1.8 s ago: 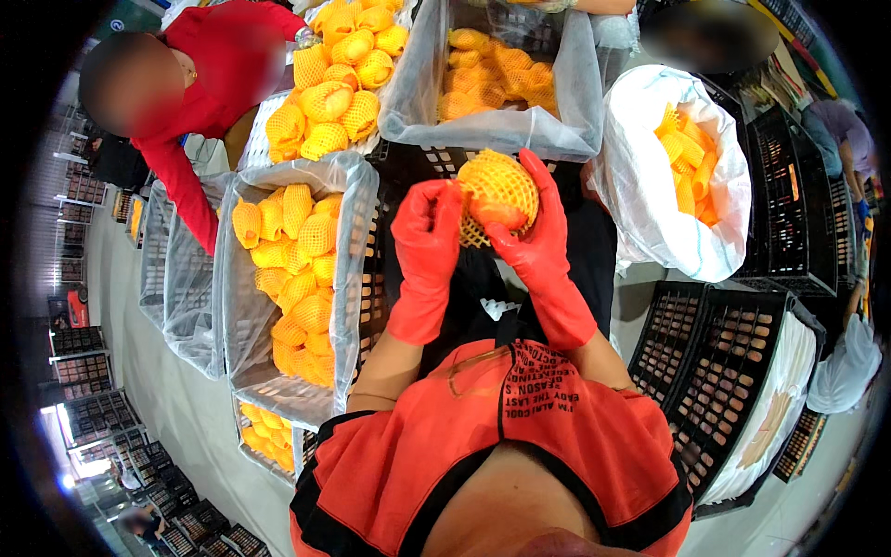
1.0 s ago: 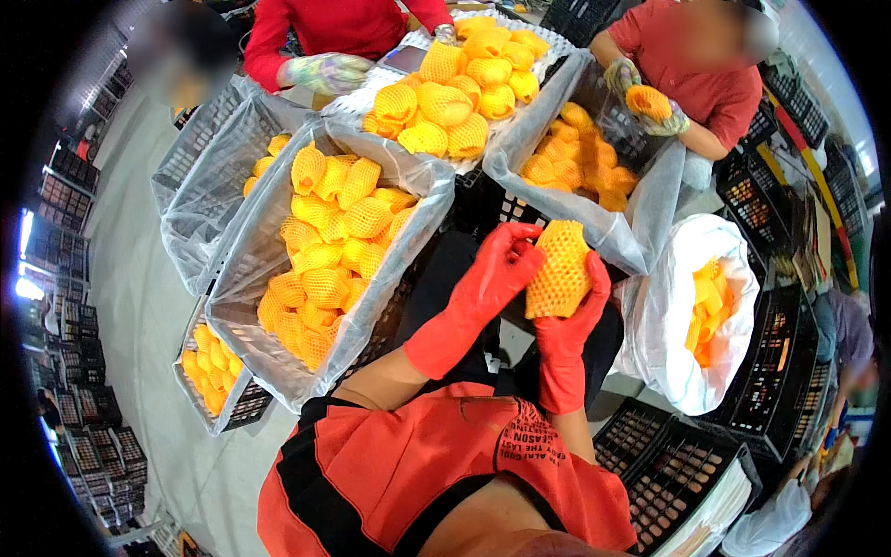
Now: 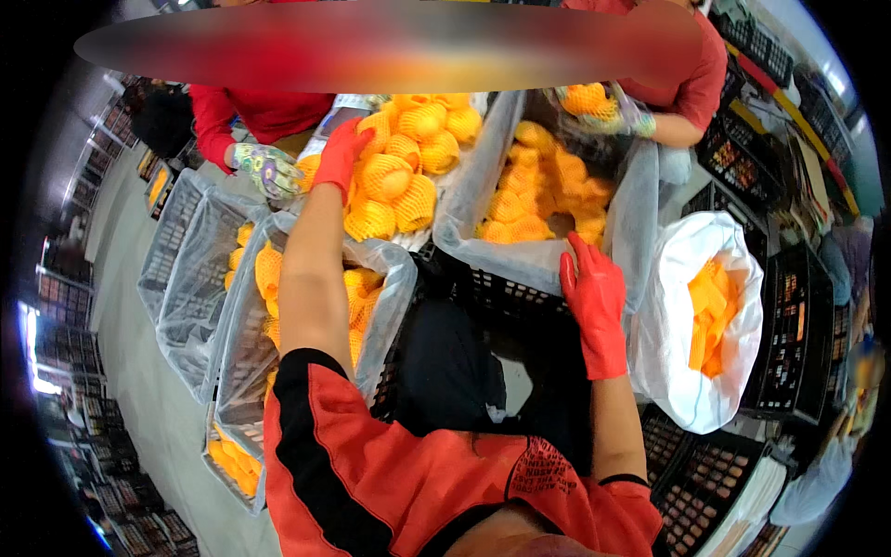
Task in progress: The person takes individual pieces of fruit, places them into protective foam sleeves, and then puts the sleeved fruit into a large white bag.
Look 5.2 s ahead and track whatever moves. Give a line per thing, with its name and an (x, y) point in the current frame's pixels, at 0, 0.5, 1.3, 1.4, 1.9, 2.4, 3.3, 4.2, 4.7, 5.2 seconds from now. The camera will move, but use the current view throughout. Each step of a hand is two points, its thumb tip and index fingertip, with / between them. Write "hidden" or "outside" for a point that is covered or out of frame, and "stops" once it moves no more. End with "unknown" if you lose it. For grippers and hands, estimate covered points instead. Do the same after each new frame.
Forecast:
fruit in yellow foam net: hidden (544, 225) (534, 219) (540, 197) (571, 275) (558, 310) (539, 343) (543, 369) (552, 358) (519, 353)
left hand: (370, 127)/(357, 117) (528, 213)/(543, 199) (519, 231)/(536, 206) (526, 212)/(538, 178) (540, 303)/(544, 250) (508, 317)/(516, 297) (509, 332)/(511, 304) (509, 330)/(506, 307) (504, 363)/(502, 340) (515, 358)/(504, 312)
right hand: (569, 256)/(577, 235) (566, 281)/(563, 264) (554, 276)/(561, 261) (552, 273)/(561, 254) (548, 320)/(601, 249) (523, 332)/(598, 271) (504, 369)/(570, 311) (519, 413)/(571, 310) (530, 388)/(587, 320) (498, 370)/(549, 330)

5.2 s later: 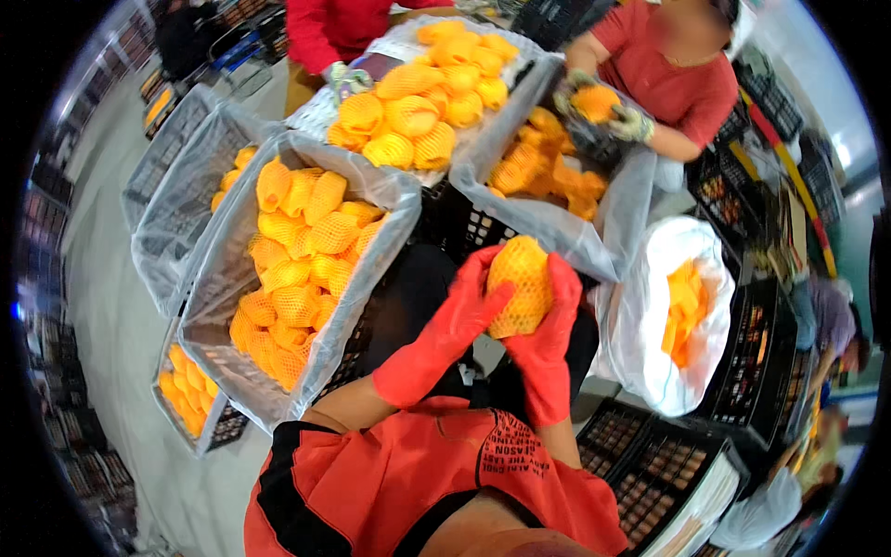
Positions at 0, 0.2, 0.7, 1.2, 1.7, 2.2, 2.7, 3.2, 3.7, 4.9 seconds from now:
fruit in yellow foam net: (519, 285) (463, 243) (316, 93) (336, 105) stops
left hand: (515, 288)/(506, 249) (468, 232)/(459, 213) (316, 86)/(302, 92) (314, 119)/(305, 117) (322, 114)/(317, 121) stops
right hand: (493, 305)/(554, 261) (499, 294)/(518, 226) (580, 222)/(588, 206) (564, 223)/(569, 219) stops

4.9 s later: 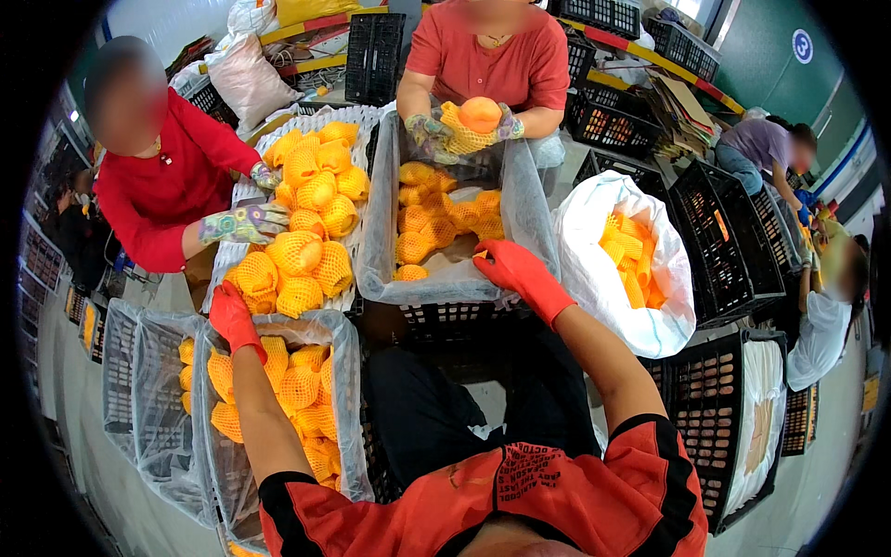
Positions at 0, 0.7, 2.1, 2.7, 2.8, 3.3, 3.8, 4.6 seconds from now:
yellow-red peach: (409, 273) (409, 273) hidden (428, 289) (426, 274) (453, 258) (463, 301) (462, 316)
yellow foam net sleeve: (409, 273) (409, 273) hidden (428, 289) (426, 274) (453, 258) (462, 308) (458, 318)
left hand: (229, 280)/(228, 289) (228, 283)/(226, 292) (423, 288)/(429, 282) (439, 282)/(428, 281) (439, 269)/(429, 255) (435, 263)/(450, 235) (459, 339)/(437, 306) (438, 353)/(431, 330)
right hand: (479, 260)/(482, 250) (477, 260)/(481, 249) (480, 292)/(479, 271) (480, 289)/(478, 266) (471, 294)/(473, 271) (482, 266)/(481, 235) (484, 328)/(487, 259) (449, 355)/(489, 281)

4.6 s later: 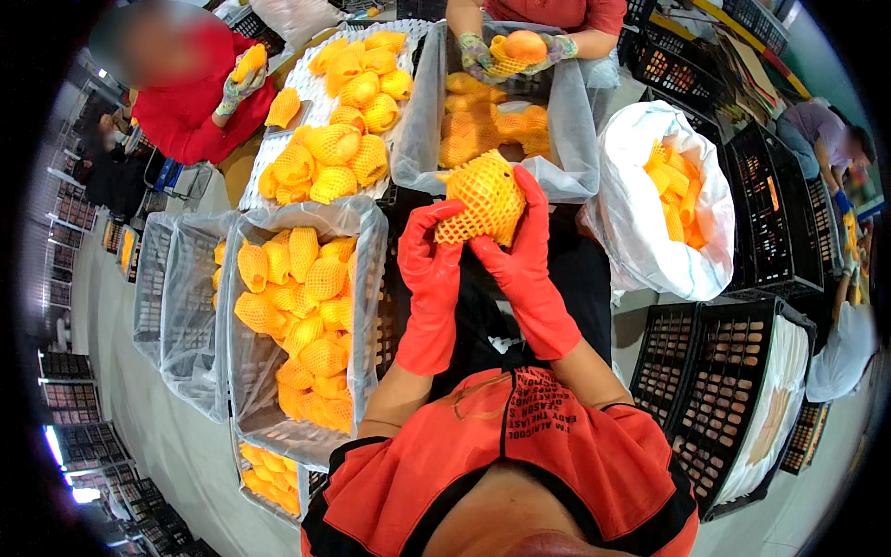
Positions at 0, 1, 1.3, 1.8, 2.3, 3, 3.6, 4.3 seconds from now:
yellow-red peach: (486, 198) (512, 258) (527, 257) (531, 259) (534, 261) (546, 265) (582, 270) (575, 270)
yellow foam net sleeve: (482, 199) (516, 208) (533, 211) (533, 223) (537, 230) (546, 224) (586, 243) (578, 251)
left hand: (459, 235)/(454, 210) (482, 196)/(491, 186) (504, 205)/(508, 192) (526, 229)/(520, 199) (531, 239)/(529, 207) (533, 232)/(536, 212) (582, 254)/(580, 219) (591, 281)/(579, 223)
right hand: (470, 239)/(519, 170) (511, 302)/(536, 197) (523, 295)/(555, 197) (523, 295)/(555, 199) (526, 298)/(551, 201) (544, 309)/(561, 209) (576, 303)/(599, 215) (575, 298)/(593, 219)

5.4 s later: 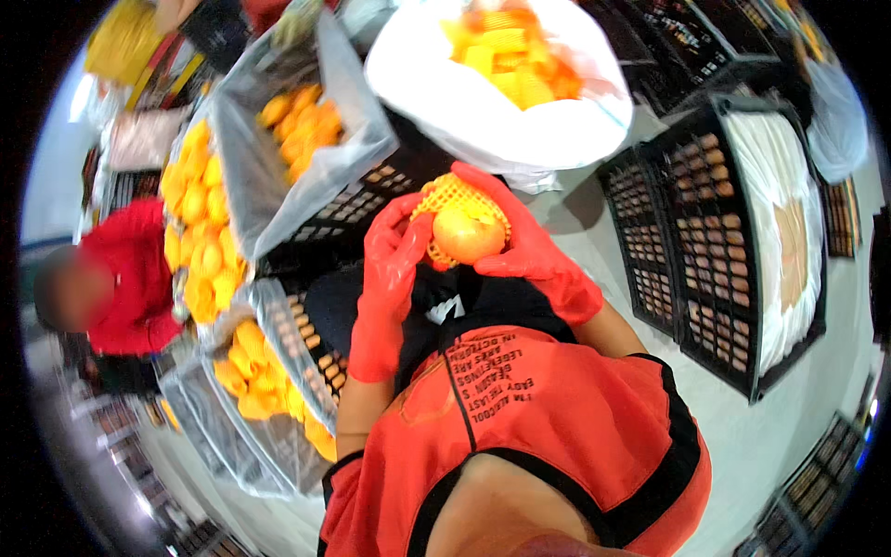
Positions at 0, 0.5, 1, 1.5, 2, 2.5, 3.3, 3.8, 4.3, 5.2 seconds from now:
yellow-red peach: (468, 230) (581, 257) (626, 71) hidden hidden hidden hidden hidden hidden hidden
yellow foam net sleeve: (448, 199) (556, 237) (496, 226) (465, 228) (491, 44) hidden hidden hidden hidden hidden
left hand: (430, 216)/(435, 195) (549, 216)/(550, 218) (463, 223)/(471, 209) (441, 234)/(444, 205) (418, 247)/(423, 231) (303, 228)/(285, 215) (276, 187)/(273, 188) (281, 184)/(280, 184) (279, 180)/(283, 188) (268, 259)/(250, 222)
right hand: (477, 273)/(459, 168) (582, 252)/(575, 226) (629, 87)/(607, 79) (490, 240)/(472, 177) (504, 89)/(490, 67) (507, 58)/(497, 51) (378, 175)/(370, 169) (385, 146)/(388, 140) (389, 138)/(387, 134) (305, 290)/(270, 204)

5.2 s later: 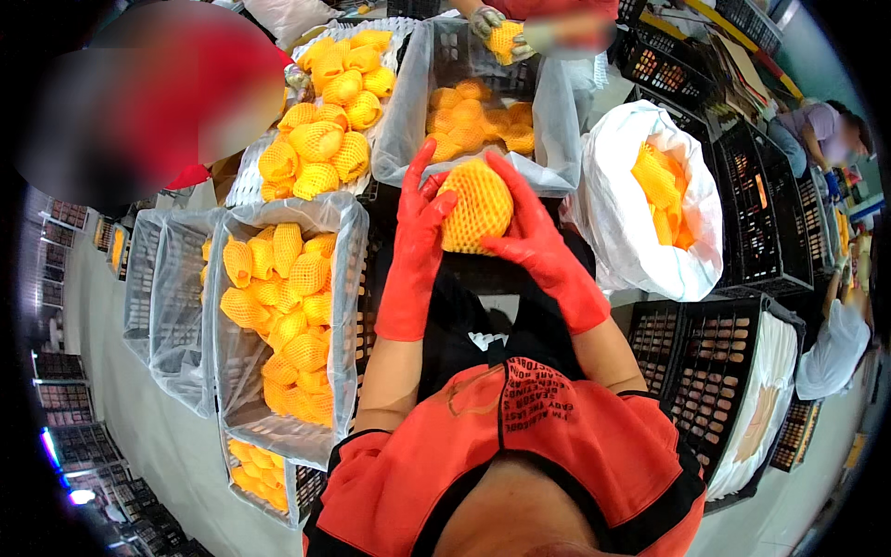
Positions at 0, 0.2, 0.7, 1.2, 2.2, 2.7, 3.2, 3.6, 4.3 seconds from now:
fruit in yellow foam net: (475, 205) (478, 206) (511, 211) (492, 228) (503, 248) (497, 248) (504, 239) (388, 199) hidden
left hand: (454, 194)/(436, 150) (449, 185)/(445, 166) (491, 240)/(486, 191) (453, 219)/(454, 204) (466, 215)/(479, 211) (471, 219)/(471, 212) (458, 227)/(453, 208) (381, 191)/(367, 177) (353, 97)/(339, 84)
right hand: (484, 246)/(490, 157) (465, 259)/(507, 174) (515, 237)/(536, 188) (488, 254)/(508, 197) (547, 233)/(504, 227) (533, 248)/(503, 221) (488, 256)/(530, 204) (503, 187)/(518, 139) (505, 166)/(506, 152)

